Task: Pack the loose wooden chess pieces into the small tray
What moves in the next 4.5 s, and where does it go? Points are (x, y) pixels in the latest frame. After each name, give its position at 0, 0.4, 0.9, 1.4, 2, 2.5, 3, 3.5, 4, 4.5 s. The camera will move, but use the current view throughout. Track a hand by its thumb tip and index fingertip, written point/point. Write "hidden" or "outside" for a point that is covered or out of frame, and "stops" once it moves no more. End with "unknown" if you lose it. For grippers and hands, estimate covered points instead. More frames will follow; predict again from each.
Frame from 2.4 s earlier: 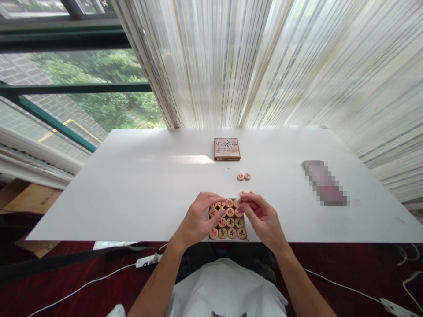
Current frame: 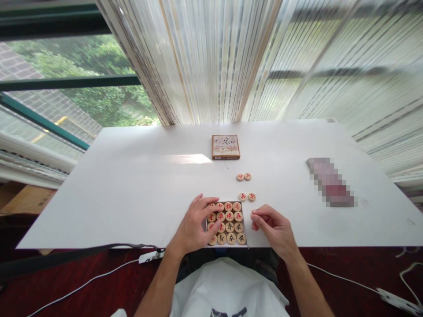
round wooden chess piece with red character: (254, 216) (253, 211) (251, 219) (245, 227) (236, 225) (233, 226) (230, 226) stops
left hand: (218, 221)/(223, 210) (217, 221)/(223, 212) (218, 222)/(226, 216) (220, 226)/(229, 219) stops
right hand: (253, 216)/(252, 215) (256, 214)/(254, 209) (255, 224)/(253, 219) (244, 228)/(243, 225) (238, 228)/(238, 226) (237, 228)/(235, 227) (234, 228)/(233, 229) (233, 228)/(230, 228) (235, 230)/(232, 229) (237, 239)/(227, 231)

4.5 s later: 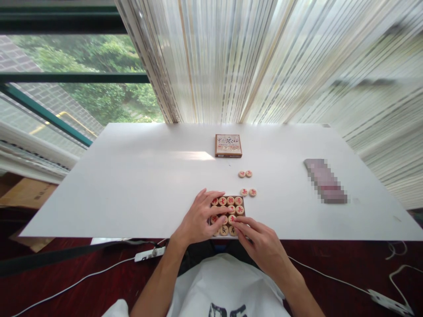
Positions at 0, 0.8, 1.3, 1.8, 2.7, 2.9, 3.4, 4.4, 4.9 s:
round wooden chess piece with red character: (249, 173) (249, 173) (249, 173) (250, 172) (235, 154) (233, 159) (233, 163) stops
left hand: (223, 217)/(233, 210) (224, 217)/(232, 209) (222, 215)/(231, 208) (221, 213)/(227, 200) (238, 152)/(233, 152) (235, 160)/(231, 159) (233, 166)/(233, 161) stops
right hand: (239, 230)/(230, 223) (242, 228)/(233, 223) (254, 208)/(248, 203) (247, 176)/(245, 170) (234, 160)/(237, 154) (233, 166)/(232, 160) stops

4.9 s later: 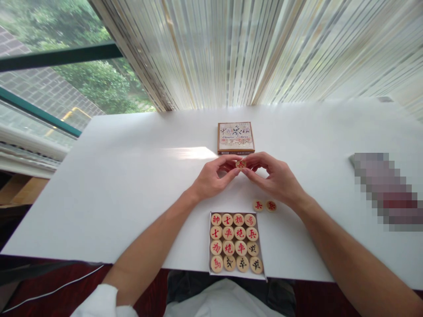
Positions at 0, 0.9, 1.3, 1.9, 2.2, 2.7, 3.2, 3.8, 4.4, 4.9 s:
round wooden chess piece with red character: (241, 165) (248, 163) (249, 171) (271, 254) (267, 266) (261, 272) (242, 270) (234, 264) stops
left hand: (241, 171)/(244, 159) (234, 171)/(237, 170) (235, 200)/(235, 181) (231, 276)/(227, 220) (230, 273)/(227, 221) (231, 268)/(226, 219) (231, 266)/(228, 222) stops
right hand: (243, 170)/(243, 163) (246, 171)/(247, 160) (247, 177)/(249, 168) (269, 254)/(275, 248) (266, 265)/(273, 266) (260, 269)/(264, 271) (250, 272)/(243, 261) (240, 265)/(239, 263) (237, 260)/(239, 271) (253, 273)/(237, 263)

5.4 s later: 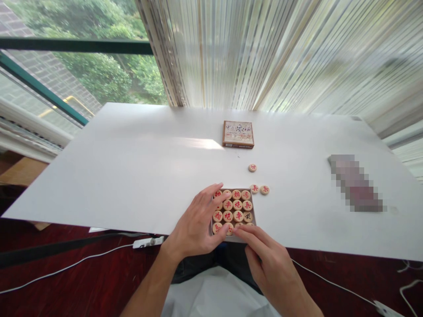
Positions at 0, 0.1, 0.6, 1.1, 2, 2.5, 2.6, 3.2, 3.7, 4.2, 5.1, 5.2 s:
round wooden chess piece with red character: (265, 190) (265, 190) (265, 190) (268, 190) (241, 161) (244, 162) (243, 161) (243, 160) (244, 162) (244, 161) (254, 153) (253, 153)
left hand: (225, 224)/(231, 195) (225, 224)/(231, 195) (232, 243)/(230, 196) (233, 227)/(227, 185) (243, 162)/(239, 159) (242, 163)/(242, 158) (244, 168)/(244, 156) (241, 167)/(243, 157) (243, 169)/(245, 158) (243, 169)/(246, 158) (240, 188)/(241, 190) (240, 188)/(241, 191)
right hand: (250, 242)/(233, 231) (255, 240)/(238, 232) (266, 195)/(264, 183) (269, 195)/(269, 183) (242, 166)/(243, 160) (243, 167)/(243, 160) (244, 166)/(244, 158) (245, 165)/(244, 158) (245, 164)/(248, 162) (245, 164)/(247, 161) (251, 161)/(253, 152) (251, 161)/(253, 152)

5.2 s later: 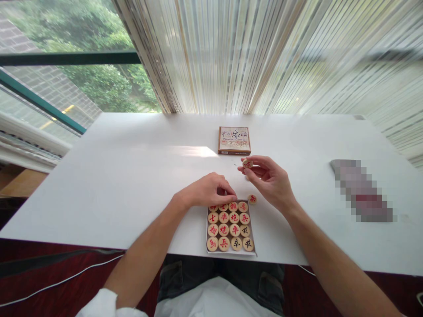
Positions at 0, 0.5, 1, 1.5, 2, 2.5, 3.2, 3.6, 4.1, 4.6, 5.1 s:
round wooden chess piece with red character: (247, 164) (248, 163) (248, 162) (250, 161) (246, 166) (237, 170) (244, 169) (252, 189) (250, 230) (245, 231) (245, 231)
left hand: (236, 200)/(237, 202) (235, 200)/(235, 200) (237, 210)/(236, 198) (241, 233)/(244, 201) (234, 178)/(231, 165) (235, 177)/(236, 166) (234, 179)/(238, 170) (240, 196)/(241, 195) (241, 198)/(239, 197) stops
right hand: (245, 171)/(248, 161) (246, 170)/(248, 160) (246, 170)/(248, 159) (247, 169)/(250, 159) (245, 173)/(244, 161) (239, 178)/(236, 165) (245, 172)/(242, 166) (253, 193)/(250, 189) (253, 234)/(251, 228) (248, 232)/(246, 231) (249, 238)/(247, 234)

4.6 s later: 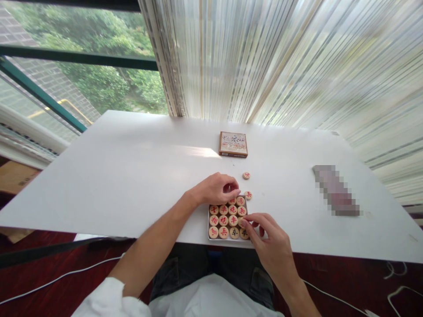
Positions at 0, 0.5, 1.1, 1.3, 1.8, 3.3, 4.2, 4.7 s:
round wooden chess piece with red character: (246, 175) (246, 175) (246, 175) (246, 175) (244, 172) (236, 170) stops
left hand: (240, 193)/(237, 193) (239, 193)/(237, 193) (238, 187)/(237, 192) (236, 177)/(237, 186) (236, 172)/(236, 174) (239, 177)/(237, 168) stops
right hand: (246, 221)/(243, 221) (246, 226)/(245, 223) (257, 191)/(255, 185) (245, 178)/(245, 170) (243, 176)/(242, 167) (239, 173)/(238, 169) (241, 173)/(238, 164) (238, 175)/(236, 165)

